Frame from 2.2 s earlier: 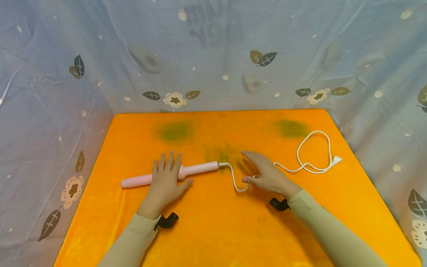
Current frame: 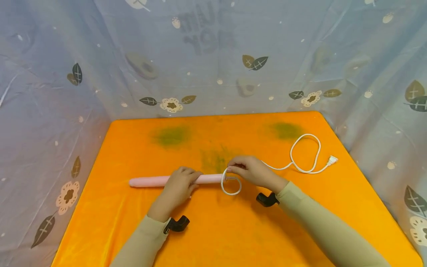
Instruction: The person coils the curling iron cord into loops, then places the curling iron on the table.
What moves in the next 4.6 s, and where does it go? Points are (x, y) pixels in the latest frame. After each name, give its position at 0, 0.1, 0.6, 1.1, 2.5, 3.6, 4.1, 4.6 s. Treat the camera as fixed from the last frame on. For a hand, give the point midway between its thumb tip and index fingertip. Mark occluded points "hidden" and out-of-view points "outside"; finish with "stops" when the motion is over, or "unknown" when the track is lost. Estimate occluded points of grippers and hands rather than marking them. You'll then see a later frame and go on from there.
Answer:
pink curling iron with white cord: (182, 180) (184, 181) (186, 179) (184, 169) (183, 183) (184, 175) (182, 170) (182, 170)
left hand: (201, 181) (203, 182) (203, 180) (201, 167) (204, 185) (202, 176) (200, 168) (200, 169)
right hand: (228, 172) (228, 170) (226, 165) (230, 176) (227, 179) (226, 178) (226, 184) (229, 189)

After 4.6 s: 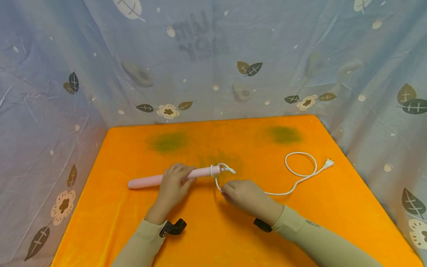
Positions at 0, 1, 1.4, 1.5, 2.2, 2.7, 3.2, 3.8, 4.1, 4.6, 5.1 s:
pink curling iron with white cord: (178, 177) (182, 192) (182, 193) (182, 193) (182, 189) (178, 180) (180, 185) (181, 192) (182, 194) (180, 187) (181, 182)
left hand: (197, 175) (205, 195) (203, 195) (203, 196) (202, 191) (198, 179) (201, 186) (204, 195) (203, 198) (200, 189) (200, 181)
right hand: (226, 195) (220, 191) (223, 184) (223, 182) (223, 189) (222, 202) (218, 201) (220, 187) (220, 179) (219, 184) (218, 190)

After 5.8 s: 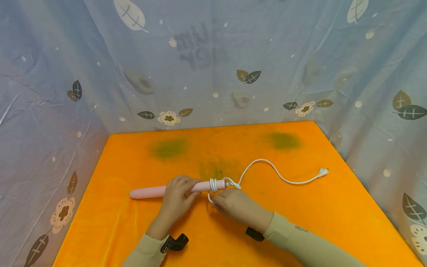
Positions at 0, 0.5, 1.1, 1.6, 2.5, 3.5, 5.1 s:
left hand: (201, 188) (200, 190) (202, 195) (205, 201) (201, 190) stops
right hand: (216, 207) (216, 209) (218, 201) (217, 180) (218, 195) (219, 201) (217, 190)

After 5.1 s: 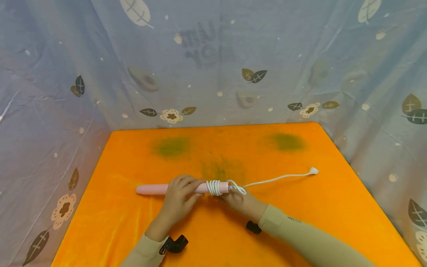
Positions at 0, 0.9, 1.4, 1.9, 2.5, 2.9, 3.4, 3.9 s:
pink curling iron with white cord: (184, 188) (185, 191) (186, 196) (187, 200) (186, 196) (185, 194) (184, 187) (183, 184)
left hand: (205, 190) (207, 193) (208, 201) (209, 206) (207, 201) (204, 198) (204, 187) (206, 183)
right hand: (219, 190) (220, 207) (221, 196) (222, 185) (221, 195) (218, 194) (224, 193) (221, 200)

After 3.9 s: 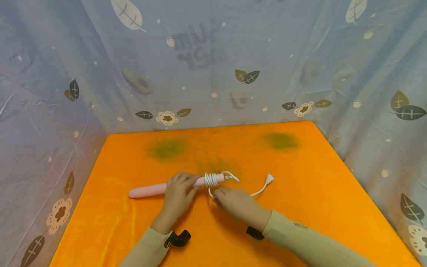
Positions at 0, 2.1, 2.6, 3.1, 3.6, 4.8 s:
pink curling iron with white cord: (179, 185) (182, 188) (180, 185) (182, 189) (184, 194) (182, 186)
left hand: (201, 183) (203, 186) (201, 183) (206, 187) (209, 196) (204, 184)

